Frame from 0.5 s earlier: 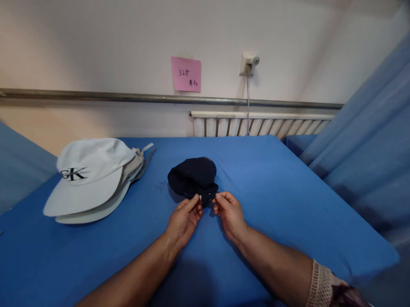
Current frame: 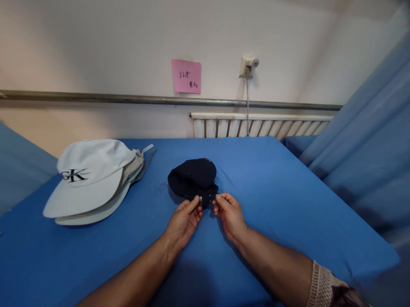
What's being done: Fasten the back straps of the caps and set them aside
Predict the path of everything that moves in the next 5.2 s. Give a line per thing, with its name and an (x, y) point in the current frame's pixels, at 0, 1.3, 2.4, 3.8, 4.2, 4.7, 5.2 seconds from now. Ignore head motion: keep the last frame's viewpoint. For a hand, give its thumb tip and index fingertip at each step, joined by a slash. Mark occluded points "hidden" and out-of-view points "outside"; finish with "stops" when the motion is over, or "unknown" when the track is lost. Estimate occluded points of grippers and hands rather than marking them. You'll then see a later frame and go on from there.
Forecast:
left hand: (201, 198)/(199, 201) (194, 196)/(194, 194) (202, 202)/(205, 192) (201, 211)/(202, 202) (193, 199)/(198, 199) (194, 209)/(196, 202) (195, 209)/(196, 208)
right hand: (217, 196)/(217, 202) (216, 192)/(208, 189) (215, 188)/(210, 189) (206, 208)/(207, 207) (210, 201)/(205, 199) (211, 211)/(205, 210) (210, 213)/(205, 212)

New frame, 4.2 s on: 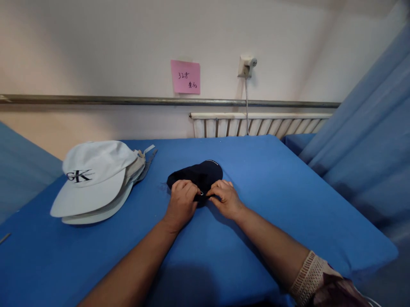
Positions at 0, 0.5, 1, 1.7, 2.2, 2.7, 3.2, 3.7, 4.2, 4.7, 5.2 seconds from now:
left hand: (194, 198)/(200, 197) (195, 207)/(197, 200) (196, 207)/(198, 206) (198, 214)/(198, 212) (200, 208)/(204, 202) (198, 205)/(194, 215) (197, 211)/(193, 217) stops
right hand: (211, 199)/(206, 197) (212, 208)/(207, 207) (211, 211)/(206, 210) (211, 213)/(208, 214) (210, 213)/(206, 212) (209, 213)/(207, 212) (207, 208)/(205, 203) (207, 205)/(206, 206) stops

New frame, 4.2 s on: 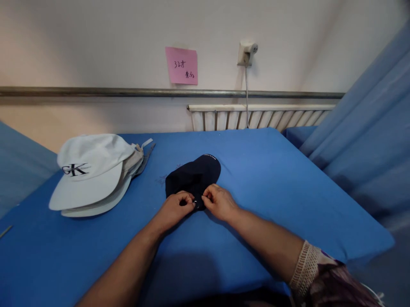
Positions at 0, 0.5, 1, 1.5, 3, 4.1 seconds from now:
left hand: (195, 205)/(189, 210) (196, 205)/(187, 210) (197, 204)/(190, 210) (195, 203)/(191, 207) (195, 197)/(195, 197) (195, 191)/(193, 192)

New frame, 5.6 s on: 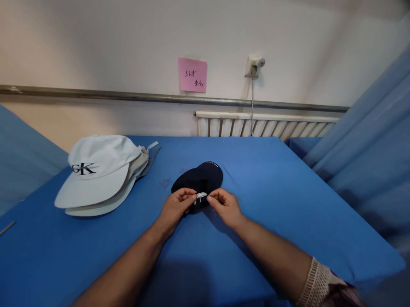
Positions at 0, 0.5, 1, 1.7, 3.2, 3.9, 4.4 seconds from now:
dark navy baseball cap: (198, 182) (197, 182) (197, 182) (198, 187) (199, 186) (205, 186) (204, 184)
left hand: (199, 196)/(197, 195) (200, 198)/(197, 199) (196, 196)/(194, 196) (198, 206)/(196, 204) (200, 205)/(201, 199) (189, 199)/(193, 197) (192, 207)/(197, 204)
right hand: (209, 199)/(209, 201) (208, 201)/(209, 204) (211, 200)/(210, 198) (213, 205)/(209, 203) (210, 209)/(210, 209) (231, 204)/(224, 202) (210, 209)/(210, 203)

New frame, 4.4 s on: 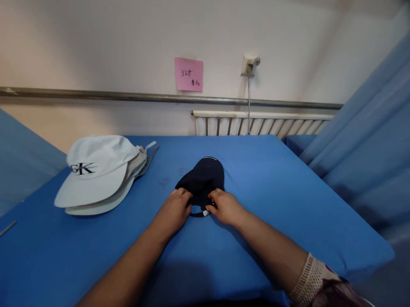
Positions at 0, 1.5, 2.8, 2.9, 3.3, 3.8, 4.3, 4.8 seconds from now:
dark navy baseball cap: (202, 182) (207, 189) (207, 189) (207, 189) (210, 193) (210, 195) (208, 198) (208, 199)
left hand: (190, 205)/(195, 202) (205, 213)/(210, 212) (203, 212)/(206, 213) (203, 212)/(206, 213) (203, 200)/(205, 191) (201, 191)/(203, 187) (200, 192)/(200, 186) (201, 192)/(201, 182)
right hand: (207, 206)/(207, 200) (216, 205)/(217, 200) (220, 185)/(221, 186) (221, 184)/(222, 186) (226, 185)/(223, 189) (224, 181)/(223, 182) (221, 188)/(217, 188) (212, 203)/(216, 205)

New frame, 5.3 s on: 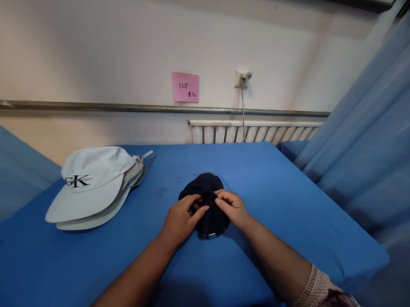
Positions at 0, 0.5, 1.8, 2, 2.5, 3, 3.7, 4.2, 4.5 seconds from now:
dark navy baseball cap: (205, 205) (208, 204) (209, 208) (208, 208) (212, 207) (211, 209) (209, 208) (210, 211) (210, 212)
left hand: (206, 208)/(204, 200) (201, 213)/(202, 210) (212, 215)/(211, 214) (211, 215)/(211, 213) (205, 221)/(208, 219) (191, 203)/(193, 203) (187, 202)/(188, 201) (189, 213)/(184, 214) (193, 228)/(188, 227)
right hand: (216, 200)/(215, 207) (223, 194)/(222, 202) (209, 209)/(209, 206) (211, 206)/(211, 206) (228, 195)/(225, 191) (227, 195)/(224, 193) (227, 193)/(224, 191) (221, 201)/(219, 189) (220, 203)/(218, 192)

